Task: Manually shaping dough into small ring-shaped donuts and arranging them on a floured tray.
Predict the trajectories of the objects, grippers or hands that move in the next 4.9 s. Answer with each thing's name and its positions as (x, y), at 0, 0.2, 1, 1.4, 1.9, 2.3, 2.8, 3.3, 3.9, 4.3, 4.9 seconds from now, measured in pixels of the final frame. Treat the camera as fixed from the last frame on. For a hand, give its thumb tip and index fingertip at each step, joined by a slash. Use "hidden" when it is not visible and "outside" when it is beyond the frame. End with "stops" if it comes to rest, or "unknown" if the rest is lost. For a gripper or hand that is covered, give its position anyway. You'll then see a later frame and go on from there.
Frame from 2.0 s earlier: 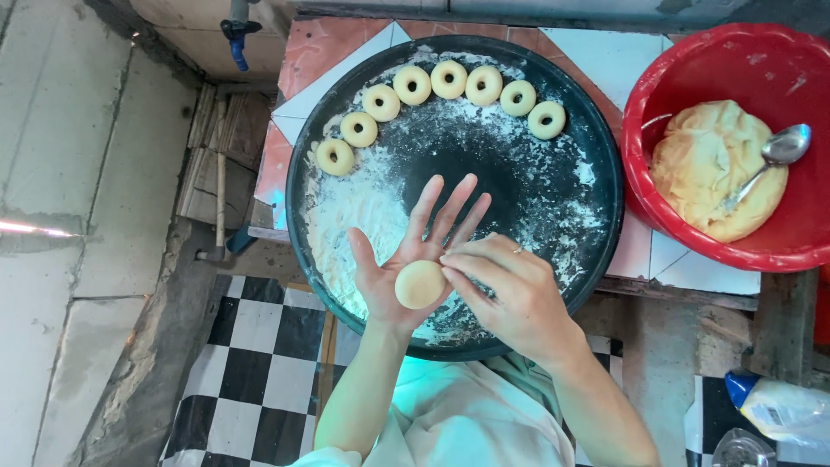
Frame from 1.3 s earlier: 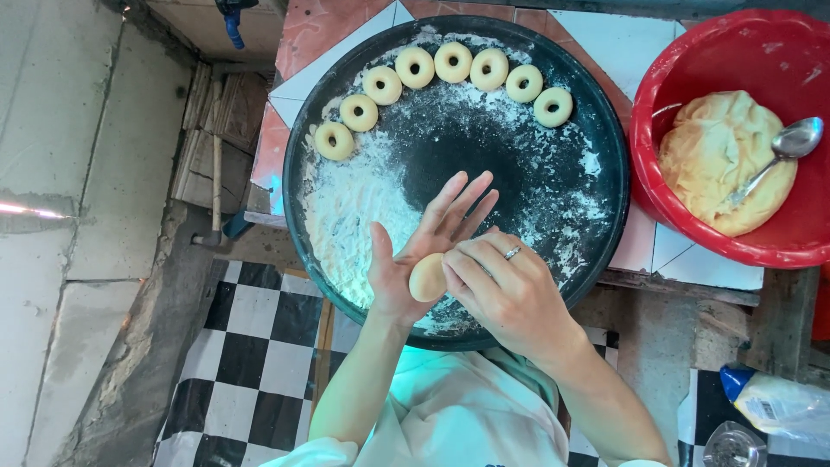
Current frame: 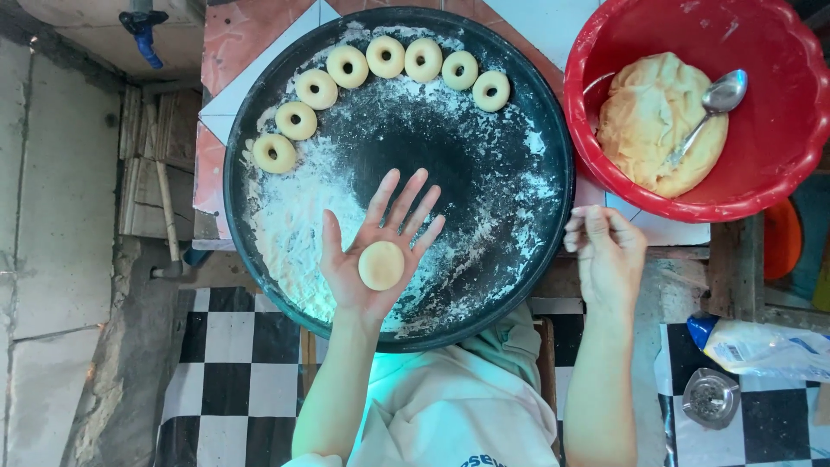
small round piece of donut dough: (381, 266) (394, 260) (376, 270) (388, 267) (362, 272) (392, 245) (258, 279) (321, 262) (362, 271) (368, 263) (376, 266)
left hand: (318, 212)/(396, 170) (332, 205)/(408, 163) (295, 225)/(382, 159) (317, 217)/(394, 161) (297, 214)/(374, 175) (375, 287)/(371, 195) (251, 267)/(254, 237) (317, 269)/(299, 215) (391, 265)/(369, 236) (409, 258)/(376, 226) (415, 268)/(389, 234)
right hand: (592, 205)/(577, 209) (533, 208)/(516, 211) (408, 275)/(387, 247) (413, 260)/(395, 207) (362, 288)/(350, 247) (399, 238)/(395, 220) (344, 230)/(328, 223) (330, 264)/(337, 251) (350, 282)/(360, 232) (359, 262)/(367, 223) (375, 267)/(372, 215)

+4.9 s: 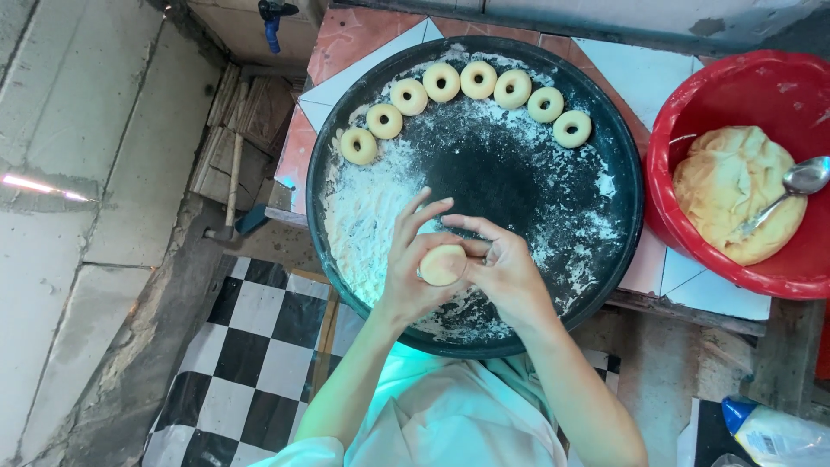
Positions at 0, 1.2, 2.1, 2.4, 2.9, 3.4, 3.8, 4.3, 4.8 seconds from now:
small round piece of donut dough: (442, 265) (418, 275) (322, 280) (337, 277) (462, 262) (484, 267) (487, 272) (487, 274) (494, 278)
left hand: (481, 274)/(463, 238) (369, 235)/(423, 218) (265, 262)/(291, 228) (283, 255)/(309, 223) (430, 218)/(467, 197) (451, 224)/(496, 204) (453, 226)/(500, 208) (468, 236)/(496, 233) (497, 248)/(506, 247)
right hand: (441, 265)/(445, 218) (415, 276)/(403, 250) (374, 221)/(378, 211) (374, 217)/(376, 213) (466, 260)/(462, 256) (494, 264)/(490, 260) (498, 270)/(492, 265) (514, 262)/(508, 253) (519, 255)/(514, 248)

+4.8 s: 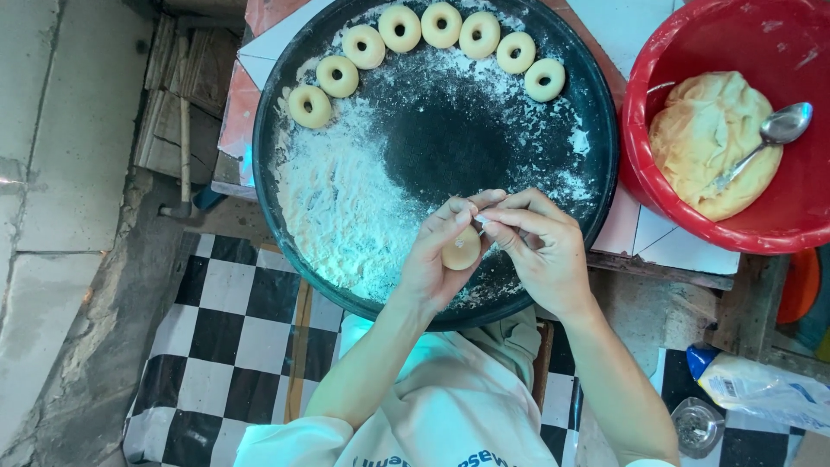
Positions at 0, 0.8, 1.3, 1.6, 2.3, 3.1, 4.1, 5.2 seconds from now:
small round piece of donut dough: (460, 246) (454, 245) (445, 241) (441, 239) (443, 243) (449, 245) stops
left hand: (462, 215)/(472, 213) (462, 210)/(472, 194) (452, 205)/(457, 205) (433, 198)/(439, 198) (439, 207)/(444, 205) (443, 210)/(447, 208) (422, 194)/(456, 175) (419, 195)/(467, 170)
right hand: (484, 222)/(478, 214) (478, 217)/(478, 196) (476, 222)/(471, 200) (478, 227)/(467, 202) (445, 238)/(450, 236) (458, 218)/(459, 204) (636, 228)/(635, 220) (472, 242)/(462, 228)

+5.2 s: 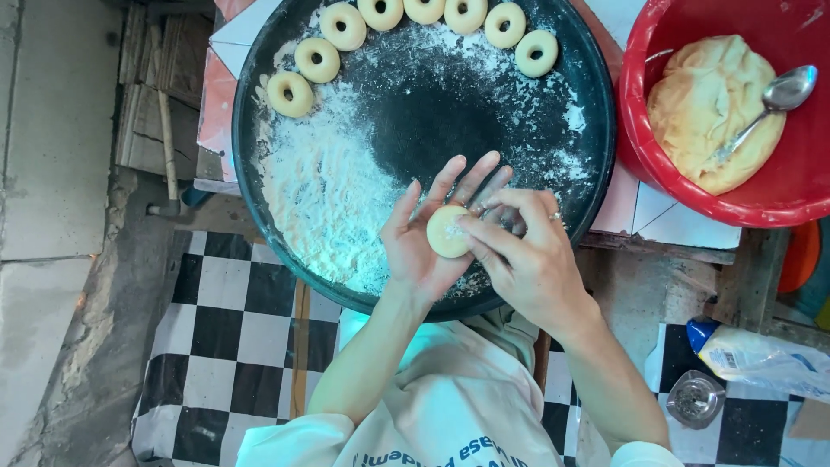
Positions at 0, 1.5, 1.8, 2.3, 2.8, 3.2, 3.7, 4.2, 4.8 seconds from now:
small round piece of donut dough: (450, 232) (345, 226) (390, 229) (393, 229) (395, 228) (393, 228) (398, 232) (394, 229) (392, 224)
left hand: (411, 185)/(461, 157) (285, 191)/(318, 151) (341, 193)/(383, 155) (345, 192)/(391, 152) (347, 189)/(394, 152) (338, 187)/(402, 148) (349, 195)/(415, 154) (352, 195)/(418, 154) (371, 200)/(427, 157)
right hand: (470, 233)/(458, 218) (402, 186)/(400, 181) (391, 226)/(387, 224) (401, 225)/(396, 222) (408, 240)/(393, 230) (431, 257)/(416, 252) (431, 254)/(415, 248) (432, 255)/(416, 253) (425, 257)/(398, 227)

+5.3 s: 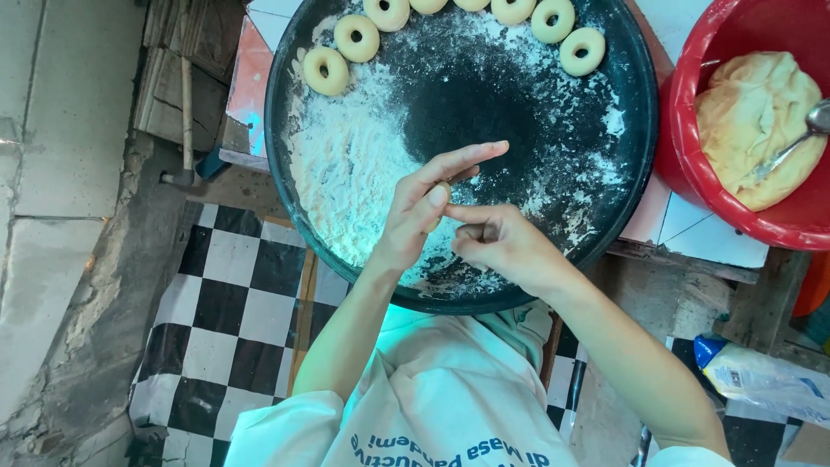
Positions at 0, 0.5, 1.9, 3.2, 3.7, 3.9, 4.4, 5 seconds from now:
small round piece of donut dough: (437, 208) (441, 202) hidden (475, 208) (484, 178) (488, 165) (499, 130) (305, 189)
left hand: (445, 184)/(492, 147) (452, 187)/(496, 150) (469, 166)/(498, 144) (462, 184)/(459, 187) (819, 130)/(796, 117) (736, 123)/(771, 59) (485, 120)/(509, 109) (237, 137)/(284, 111)
right hand: (457, 248)/(427, 211) (454, 240)/(430, 207) (456, 234)/(440, 210) (477, 243)/(453, 207) (512, 215)/(511, 196) (523, 209)/(515, 186) (496, 216)/(487, 150) (404, 231)/(393, 217)

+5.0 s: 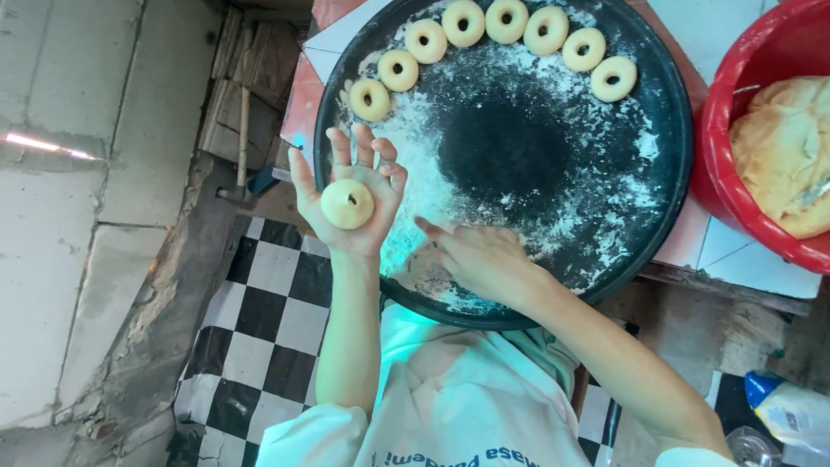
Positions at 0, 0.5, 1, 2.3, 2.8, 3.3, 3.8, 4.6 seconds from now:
small round piece of donut dough: (348, 204) (339, 215) (376, 223) (451, 228) (499, 200) (511, 213) (502, 211) (489, 211)
left hand: (293, 157)/(334, 135) (277, 170)/(330, 136) (320, 171)/(380, 139) (440, 173)/(501, 153) (510, 207)/(508, 180) (511, 210)/(513, 188) (508, 209)/(518, 185) (459, 188)/(497, 176)
right hand: (436, 246)/(425, 232) (393, 268)/(401, 259) (447, 212)/(449, 214) (474, 255)/(460, 240) (541, 213)/(499, 212) (555, 212)/(511, 225) (514, 227)/(492, 255) (487, 260)/(495, 239)

